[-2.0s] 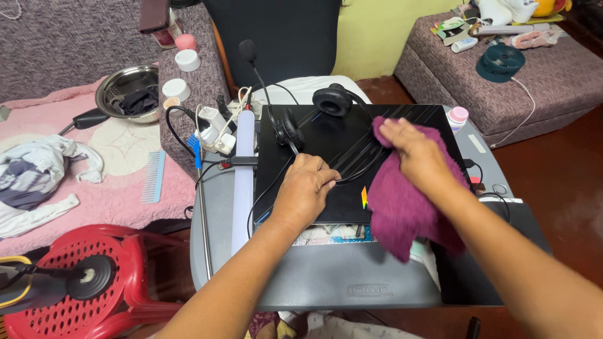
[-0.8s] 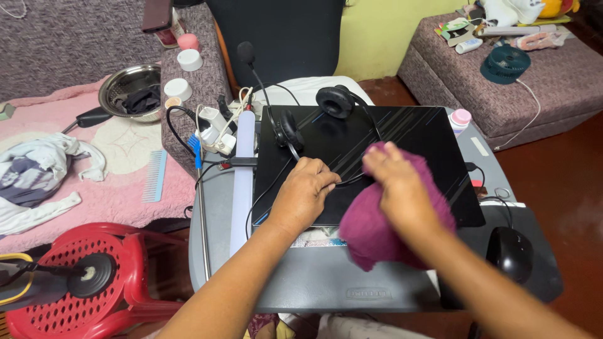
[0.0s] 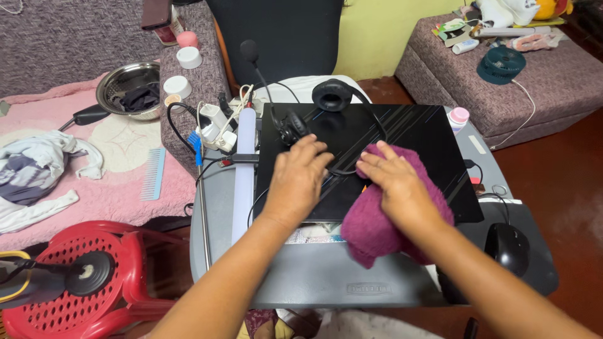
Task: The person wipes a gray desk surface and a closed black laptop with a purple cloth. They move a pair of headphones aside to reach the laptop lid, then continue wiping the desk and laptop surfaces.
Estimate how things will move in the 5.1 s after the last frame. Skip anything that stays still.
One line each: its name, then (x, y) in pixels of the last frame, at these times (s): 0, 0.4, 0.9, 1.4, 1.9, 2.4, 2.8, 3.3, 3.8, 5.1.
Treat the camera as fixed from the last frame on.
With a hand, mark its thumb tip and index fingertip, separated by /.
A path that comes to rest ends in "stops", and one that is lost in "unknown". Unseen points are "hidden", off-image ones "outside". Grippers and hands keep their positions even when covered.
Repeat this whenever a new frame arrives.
purple cloth: (391, 207) (381, 212) (390, 207) (373, 208) (373, 213) (398, 208) (403, 204) (411, 204) (400, 209) (396, 204)
black headset with microphone: (325, 127) (327, 124) (341, 123) (341, 127) (346, 126) (345, 129) (341, 128) (336, 136) stops
left hand: (324, 173)/(330, 157) (328, 165)/(335, 158) (323, 151)/(323, 116) (340, 163)/(338, 130) (340, 167)/(344, 141) (335, 165)/(344, 146) (348, 182)/(363, 162) (342, 186)/(346, 176) (326, 180)/(327, 173) (308, 159)/(299, 135)
right hand: (386, 183)/(361, 166) (373, 197)/(345, 172) (385, 171)/(366, 149) (371, 173)/(361, 150) (375, 181)/(362, 159) (397, 180)/(375, 153) (396, 182)/(374, 156) (401, 162)/(376, 141) (392, 180)/(368, 154) (386, 171)/(360, 147)

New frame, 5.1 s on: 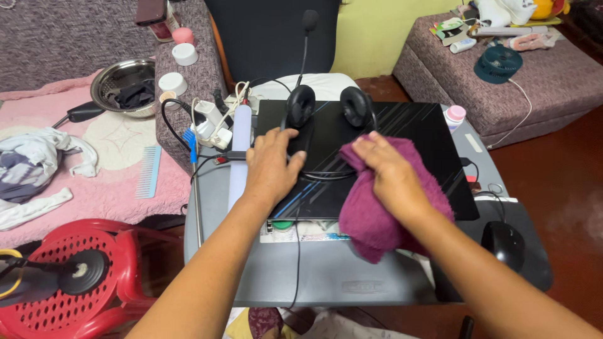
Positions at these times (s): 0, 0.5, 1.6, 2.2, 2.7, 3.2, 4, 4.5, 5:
purple cloth: (391, 201) (380, 200) (369, 210) (367, 212) (372, 208) (374, 205) (358, 203) stops
left hand: (304, 155)/(295, 130) (308, 172)/(293, 136) (301, 171)/(301, 155) (318, 170)/(319, 158) (319, 168)/(316, 159) stops
right hand: (382, 168)/(356, 144) (383, 158)/(372, 135) (373, 171)/(360, 151) (370, 173)/(361, 152) (375, 169)/(364, 147) (373, 168)/(365, 144) (361, 179)/(347, 156) (361, 184)/(346, 158) (362, 192)/(349, 160)

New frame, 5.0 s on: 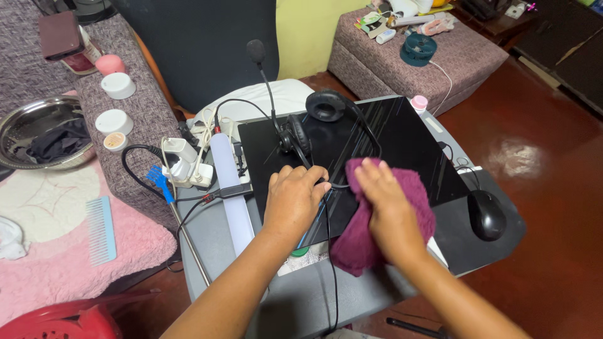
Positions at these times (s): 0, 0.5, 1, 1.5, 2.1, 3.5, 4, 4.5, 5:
purple cloth: (380, 217) (380, 215) (378, 214) (381, 213) (393, 207) (382, 214) stops
right hand: (379, 202)/(361, 173) (378, 197)/(355, 175) (375, 193)/(353, 173) (377, 193)/(354, 175) (387, 172)/(368, 155) (380, 190)/(357, 172) (385, 189)/(362, 172) (382, 190)/(359, 174) (380, 188)/(359, 173)

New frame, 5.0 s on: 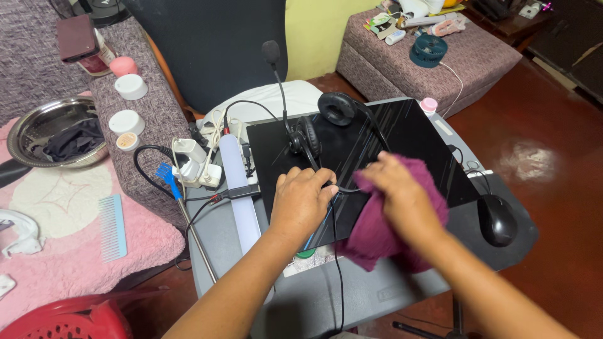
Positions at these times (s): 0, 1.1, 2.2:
purple cloth: (390, 213) (388, 227) (428, 192)
black headset with microphone: (338, 138) (343, 140) (350, 144)
left hand: (336, 190)/(333, 182) (337, 190)/(336, 174) (374, 192)/(371, 186)
right hand: (386, 190)/(366, 174) (376, 206)/(354, 188) (405, 155)/(380, 142)

